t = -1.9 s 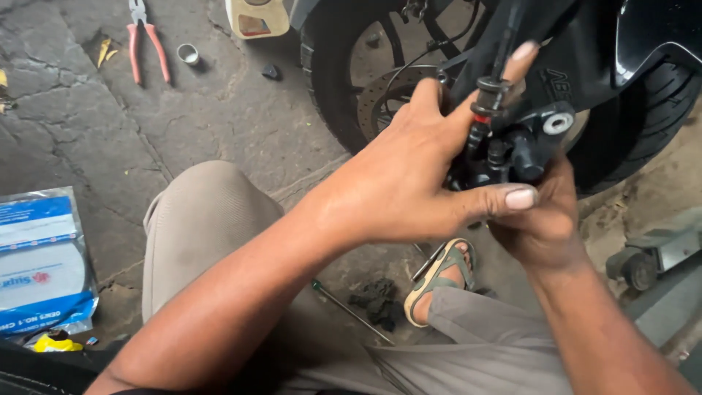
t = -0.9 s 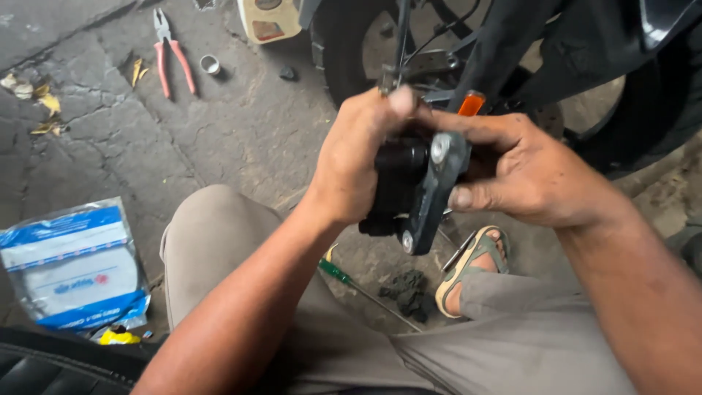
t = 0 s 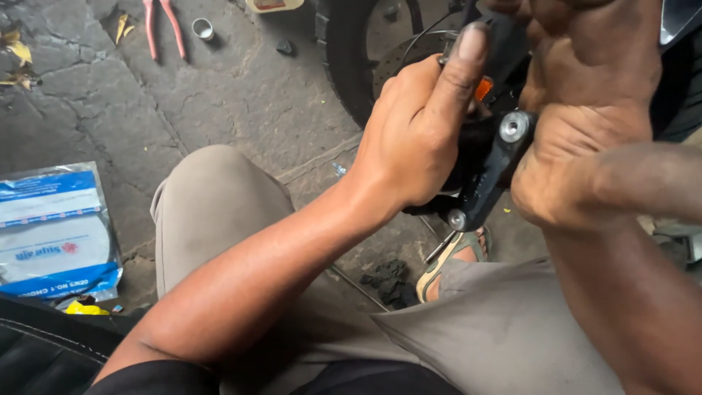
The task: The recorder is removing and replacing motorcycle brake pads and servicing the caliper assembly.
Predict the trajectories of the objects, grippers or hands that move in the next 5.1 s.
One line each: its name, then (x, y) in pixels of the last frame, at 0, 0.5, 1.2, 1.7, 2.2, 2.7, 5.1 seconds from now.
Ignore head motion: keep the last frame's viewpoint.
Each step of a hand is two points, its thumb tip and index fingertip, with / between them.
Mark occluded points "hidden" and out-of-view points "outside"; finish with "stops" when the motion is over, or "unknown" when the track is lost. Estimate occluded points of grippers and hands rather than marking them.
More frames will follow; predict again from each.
black brake caliper: (480, 170) (445, 139) (449, 123) (449, 63) (389, 80) hidden (344, 7)
long screwdriver with dark green handle: (353, 285) (353, 285) (353, 285) (353, 285) (353, 285) (338, 253) (476, 248)
left hand: (473, 22)/(464, 107) (413, 1)/(459, 70) outside/(473, 50) (513, 139)/outside (401, 73)/(378, 18) (385, 77)/(380, 82) (377, 26)/outside
right hand: (632, 76)/(531, 25) (574, 112)/outside (446, 195)/(518, 67) (437, 170)/(515, 12) (399, 173)/(424, 126) (333, 262)/(341, 249) outside

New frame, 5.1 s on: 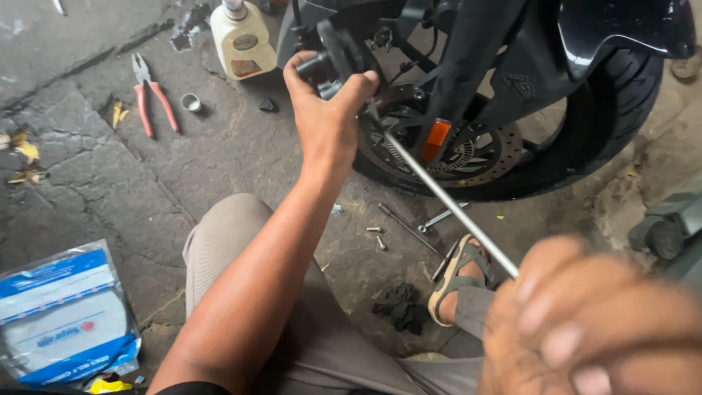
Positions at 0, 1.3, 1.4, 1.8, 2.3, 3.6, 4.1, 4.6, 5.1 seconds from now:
black brake caliper: (338, 66) (343, 64) (348, 63) (314, 61) (313, 86) (371, 70) (376, 67) (372, 73) (376, 67)
long screwdriver with dark green handle: (477, 233) (349, 178) (349, 175) (336, 179) (340, 183) (354, 193) (352, 198) (349, 202) (353, 204)
left hand: (367, 76)/(320, 55) (362, 73)/(329, 51) (367, 76)/(339, 52) (342, 50)/(313, 23) (344, 71)/(317, 44) (394, 75)/(360, 50) (397, 74)/(369, 50) (397, 82)/(367, 56) (403, 77)/(371, 50)
right hand: outside/(535, 392) (346, 219)/(357, 230) (345, 214)/(352, 221) (335, 207)/(338, 207) (338, 210)/(342, 211) (345, 253)/(344, 252) (343, 262)/(344, 259) (339, 262)/(342, 263) (343, 267)/(346, 269)

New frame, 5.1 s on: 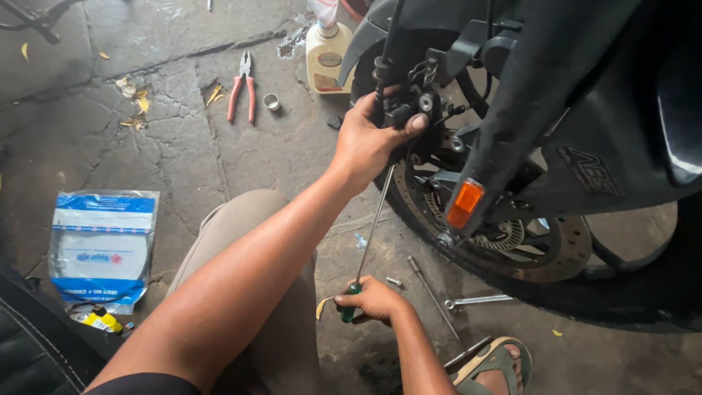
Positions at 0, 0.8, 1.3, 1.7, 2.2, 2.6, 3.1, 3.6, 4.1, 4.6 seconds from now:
black brake caliper: (406, 108) (398, 105) (401, 105) (404, 107) (414, 103) (410, 98) (410, 92) (420, 94) (427, 82) (418, 95)
long screwdriver with dark green handle: (369, 241) (391, 243) (356, 275) (346, 282) (348, 276) (349, 263) (364, 252) stops
left hand: (427, 123)/(411, 91) (419, 119)/(395, 85) (406, 117)/(396, 83) (394, 107)/(395, 86) (408, 104)/(407, 77) (407, 105)/(399, 71) (417, 91)/(419, 74) (429, 105)/(432, 88) (434, 92)/(430, 87) (423, 92)/(427, 93)
right hand: (336, 300)/(340, 304) (375, 307)/(371, 301) (353, 327)/(355, 322) (343, 331)/(349, 324) (343, 324)/(351, 321) (348, 315)/(356, 307) (384, 283)/(397, 275) (557, 177)/(550, 161) (569, 165)/(563, 131) (566, 223)/(555, 215)

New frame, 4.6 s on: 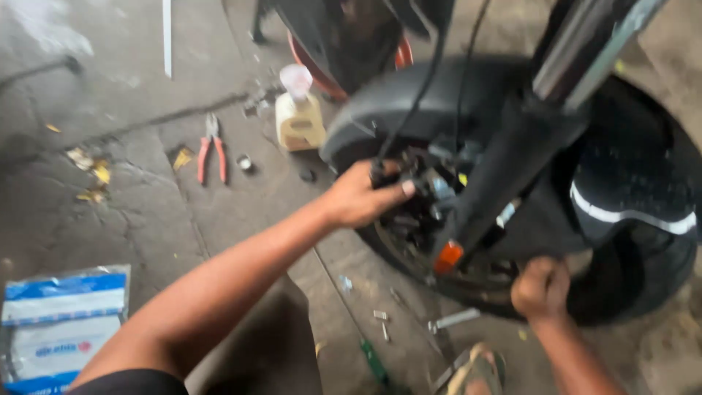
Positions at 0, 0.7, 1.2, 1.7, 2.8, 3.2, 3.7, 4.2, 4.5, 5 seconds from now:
black brake caliper: (404, 187) (409, 188) (391, 185) (382, 185) (379, 180) (380, 183) (388, 253) (398, 283) (389, 284) (403, 284)
left hand: (411, 187)/(410, 180) (419, 189)/(412, 184) (406, 186)/(405, 184) (386, 174)/(393, 172) (386, 167)/(388, 162) (386, 164)/(387, 161) (366, 185)/(421, 201) (364, 217)/(423, 207) (355, 207)/(443, 240) (379, 209)/(427, 190)
right hand: (541, 278)/(527, 265) (542, 256)/(520, 230) (535, 256)/(519, 259) (546, 260)/(523, 235) (553, 250)/(534, 222) (537, 248)/(520, 240) (384, 368)/(441, 256) (391, 362)/(422, 301) (389, 361)/(413, 296) (407, 348)/(430, 301)

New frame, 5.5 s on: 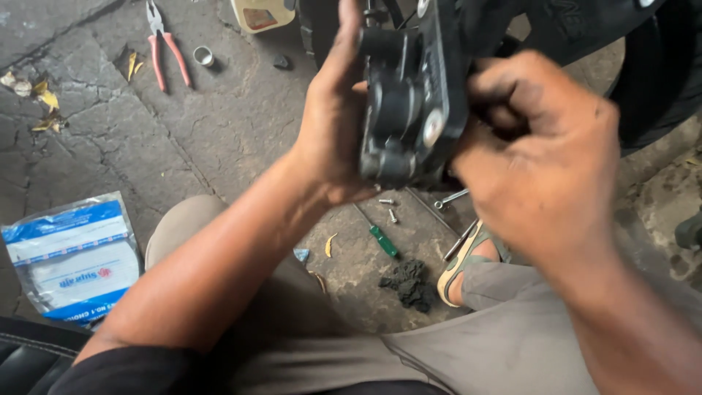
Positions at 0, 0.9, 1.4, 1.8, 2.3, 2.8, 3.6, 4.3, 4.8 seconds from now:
black brake caliper: (417, 104) (404, 64) (387, 51) (385, 43) (387, 44) (388, 47) (388, 52) (388, 48) (393, 48)
left hand: (343, 2)/(462, 55) (342, 22)/(402, 37) (328, 9)/(397, 25) (325, 8)/(387, 23) (325, 8)/(397, 33) (329, 9)/(387, 25) (323, 19)/(385, 34) (317, 13)/(382, 30) (317, 16)/(384, 33)
right hand: (457, 117)/(464, 106) (423, 116)/(432, 12) (389, 160)/(439, 4) (395, 143)/(416, 44) (396, 140)/outside (391, 136)/(449, 5) (389, 153)/(433, 25) (388, 141)/(448, 8) (394, 142)/(446, 24)

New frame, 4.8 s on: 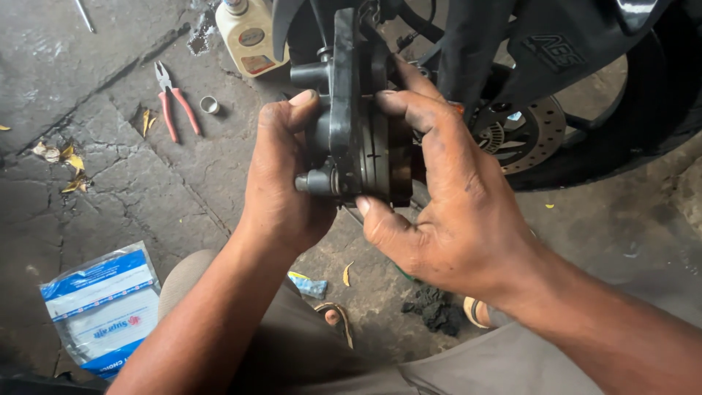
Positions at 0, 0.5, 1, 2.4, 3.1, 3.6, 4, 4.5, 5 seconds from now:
black brake caliper: (353, 121) (336, 124) (337, 144) (472, 244) (436, 216) (473, 231) (418, 233) (493, 220) (472, 248)
long screwdriver with dark green handle: (355, 217) (355, 217) (376, 237) (538, 356) (577, 360) (519, 367) (472, 356) (506, 355) (552, 353)
left hand: (279, 100)/(349, 100) (272, 97)/(347, 94) (275, 186)/(296, 123) (432, 299)/(458, 224) (378, 265)/(433, 195) (449, 269)/(484, 214) (379, 301)/(408, 221) (468, 269)/(493, 208) (455, 298)/(480, 214)
right hand: (366, 210)/(394, 102) (417, 192)/(459, 102) (407, 287)/(415, 272) outside/(542, 393) (614, 368)/outside (540, 388)/outside outside (523, 387)/outside (574, 366)/outside

